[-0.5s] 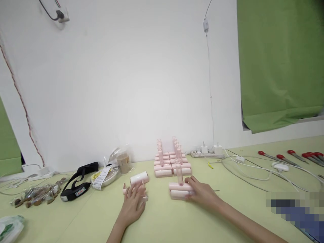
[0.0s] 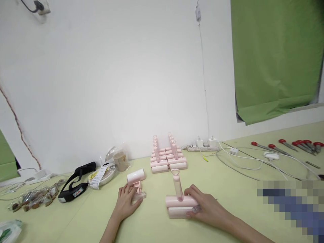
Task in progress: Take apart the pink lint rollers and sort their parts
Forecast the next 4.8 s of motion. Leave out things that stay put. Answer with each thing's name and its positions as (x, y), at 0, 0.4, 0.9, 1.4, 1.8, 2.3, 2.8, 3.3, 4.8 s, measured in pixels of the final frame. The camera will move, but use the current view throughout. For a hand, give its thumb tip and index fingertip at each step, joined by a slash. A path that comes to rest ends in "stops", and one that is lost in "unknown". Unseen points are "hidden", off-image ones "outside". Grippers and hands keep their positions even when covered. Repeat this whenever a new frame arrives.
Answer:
slim metal prying tool: (201, 207) (208, 204) (210, 200) (185, 195) (196, 192) (208, 177) (200, 197) (195, 225) (196, 211)
pink roller bracket: (135, 187) (167, 177) (211, 164) stops
clear handle tube: (141, 196) (175, 186) (216, 172) stops
pink roller bracket: (181, 201) (176, 221) (190, 217) (177, 208) (177, 183) (180, 219) (184, 219) (182, 224) (186, 229)
white lint roll: (181, 211) (181, 213) (181, 216) (181, 219) (169, 183) (172, 216) (174, 217) (171, 220) (164, 205)
translucent roller cover: (181, 215) (181, 217) (182, 220) (182, 222) (166, 196) (171, 189) stops
clear handle tube: (178, 188) (174, 207) (179, 205) (174, 194) (193, 189) (198, 221) (201, 218) hidden (199, 228)
pink heart-loop cap: (176, 174) (167, 191) (172, 192) (172, 181) (214, 194) (221, 228) (220, 224) (220, 219) hidden
left hand: (140, 199)/(139, 190) (172, 192)/(173, 184) (191, 160)/(192, 158) (175, 221)/(168, 196) (152, 176)/(152, 174) (178, 212)/(177, 200) (179, 211)/(178, 198) (179, 211)/(173, 203) (170, 205)/(167, 198)
right hand: (192, 213)/(185, 200) (187, 230)/(184, 218) (189, 222)/(186, 214) (177, 202)/(179, 198) (189, 191)/(181, 182) (205, 166)/(199, 176) (186, 191)/(191, 197) (184, 216)/(184, 222) (184, 205)/(181, 214)

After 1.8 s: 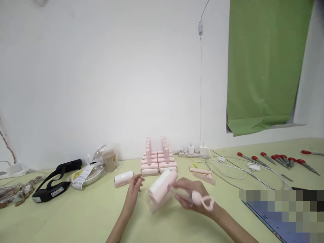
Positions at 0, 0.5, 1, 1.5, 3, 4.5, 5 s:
slim metal prying tool: (185, 197) (198, 183) (188, 203) (180, 231) (184, 217) (195, 192) (184, 216)
pink roller bracket: (168, 187) (167, 225) (170, 226) (168, 231) (172, 236) (172, 236) (166, 229)
white lint roll: (159, 186) (158, 222) (160, 222) (157, 226) (152, 209) (163, 193) (127, 180)
translucent roller cover: (155, 200) (160, 193) (160, 193) (160, 193) (160, 193) (167, 200) (130, 187)
clear handle tube: (183, 194) (185, 227) (188, 225) hidden (186, 235) (186, 235) (180, 223)
pink heart-loop cap: (202, 200) (205, 235) (206, 231) (206, 227) hidden outside hidden
left hand: (142, 179)/(142, 176) (165, 217)/(164, 205) (166, 216)/(166, 204) (166, 216)/(160, 207) (157, 209)/(155, 203) (167, 198)/(166, 187) (129, 184)/(129, 172)
right hand: (178, 197)/(171, 187) (195, 172)/(189, 181) (175, 196)/(179, 202) (170, 222)/(170, 229) (172, 211)/(169, 220) (186, 187)/(184, 192) (178, 229)/(175, 223)

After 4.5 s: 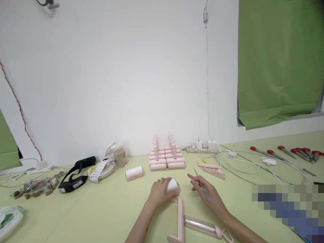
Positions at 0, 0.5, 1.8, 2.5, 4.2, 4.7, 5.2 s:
slim metal prying tool: (202, 185) (192, 207) (191, 197) (195, 200) hidden hidden (286, 216)
pink roller bracket: (181, 220) (174, 217) (171, 199) (173, 207) hidden hidden (212, 180)
white lint roll: (171, 186) (136, 174) (134, 179) stops
translucent roller cover: (175, 192) (139, 180) (135, 184) stops
clear handle tube: (200, 226) (187, 211) (185, 198) (190, 204) hidden hidden (259, 196)
left hand: (175, 191)/(173, 180) (138, 178)/(138, 167) (178, 192)/(172, 193) (184, 204)/(175, 191) unknown
right hand: (193, 180)/(192, 185) (187, 218)/(184, 213) (183, 200)/(178, 193) (187, 210)/(179, 200) unknown

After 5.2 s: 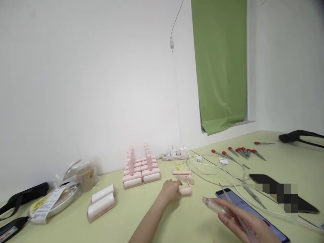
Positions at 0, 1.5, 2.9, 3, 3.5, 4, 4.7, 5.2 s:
slim metal prying tool: (239, 216) (173, 219) (187, 181) (170, 177) (168, 196) (158, 168) (177, 205) (172, 219)
pink roller bracket: (184, 192) (181, 185) stops
clear handle tube: (217, 207) (161, 237) (177, 188) hidden hidden hidden (181, 189) (181, 189)
pink heart-loop cap: hidden (165, 228) hidden hidden (204, 197) stops
pink roller bracket: (151, 171) (151, 171) (151, 171) (151, 171) (156, 199) (140, 176) outside outside
white lint roll: (152, 178) (152, 178) (152, 178) (152, 178) (156, 207) (140, 185) outside outside
translucent roller cover: (152, 180) (152, 180) (152, 180) (152, 180) (155, 212) (144, 208) stops
clear handle tube: hidden (151, 164) (151, 164) (151, 164) (156, 185) (154, 162) outside (174, 242)
pink heart-loop cap: hidden hidden hidden hidden (156, 170) (166, 154) outside hidden
left hand: (181, 194)/(185, 188) (167, 239)/(167, 236) (174, 191)/(171, 184) (166, 197)/(165, 190) (145, 215)/(137, 204) (141, 210)/(130, 190) (158, 228)/(155, 218) (159, 226)/(156, 218)
right hand: (223, 217)/(216, 201) (162, 212)/(172, 227) (186, 181)/(183, 180) (169, 176)/(168, 175) (168, 202)/(164, 192) (148, 170)/(148, 169) (168, 198)/(170, 210) (162, 220)/(163, 220)

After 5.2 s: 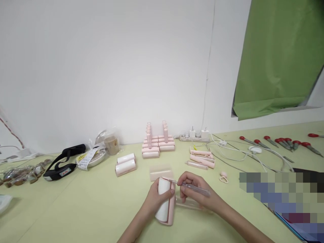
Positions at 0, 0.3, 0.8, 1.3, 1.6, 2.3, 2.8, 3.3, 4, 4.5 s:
slim metal prying tool: (190, 187) (190, 198) (193, 192) (185, 190) (187, 159) (152, 191) (140, 222) (142, 177) (196, 171) (192, 183)
white lint roll: (163, 199) (163, 200) (156, 181) (157, 181) (155, 166) (150, 144) (111, 168) (106, 175) (161, 164) (159, 171)
left hand: (175, 189)/(171, 183) (174, 189)/(170, 184) (163, 182)/(158, 177) (162, 183)/(159, 176) (161, 172)/(156, 164) (156, 143)/(150, 138) (116, 161)/(109, 159) (103, 168)/(96, 168) (166, 170)/(167, 161) (154, 165)/(154, 158)
right hand: (180, 186)/(181, 186) (179, 190)/(176, 197) (181, 187)/(178, 193) (177, 186)/(175, 194) (176, 152)/(175, 156) (153, 182)/(153, 161) (150, 212)/(147, 211) (141, 182)/(144, 173) (191, 170)/(199, 180) (187, 182)/(197, 192)

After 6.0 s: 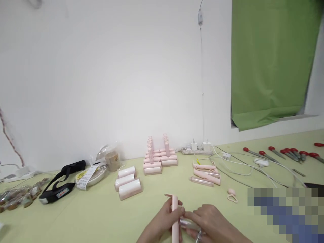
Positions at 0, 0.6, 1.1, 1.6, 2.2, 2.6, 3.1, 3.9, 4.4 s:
slim metal prying tool: (199, 236) (196, 237) (226, 231) (187, 210) (192, 191) (189, 193) (188, 205) (229, 197) (181, 203)
pink roller bracket: (175, 218) (170, 217) (150, 219) (175, 195) (167, 209) (167, 209) (167, 209) (167, 209) (170, 212)
clear handle tube: (189, 223) (185, 221) (202, 206) (186, 195) (164, 194) (177, 207) (184, 222) (154, 192) (143, 190)
pink heart-loop cap: hidden hidden hidden hidden (164, 178) (183, 196) (196, 196) (216, 195) (214, 190)
left hand: (185, 208)/(183, 206) (179, 203)/(175, 203) (162, 204)/(157, 205) (183, 203)/(177, 183) (173, 197)/(170, 199) (181, 212)/(183, 212) (190, 228)/(187, 225) (157, 187)/(156, 191) (146, 189)/(144, 186)
right hand: (191, 230)/(185, 223) (189, 227)/(182, 214) (210, 213)/(201, 204) (188, 197)/(178, 186) (192, 192)/(194, 199) (192, 198)/(189, 198) (184, 206)/(198, 220) (224, 190)/(232, 194) (182, 209)/(179, 208)

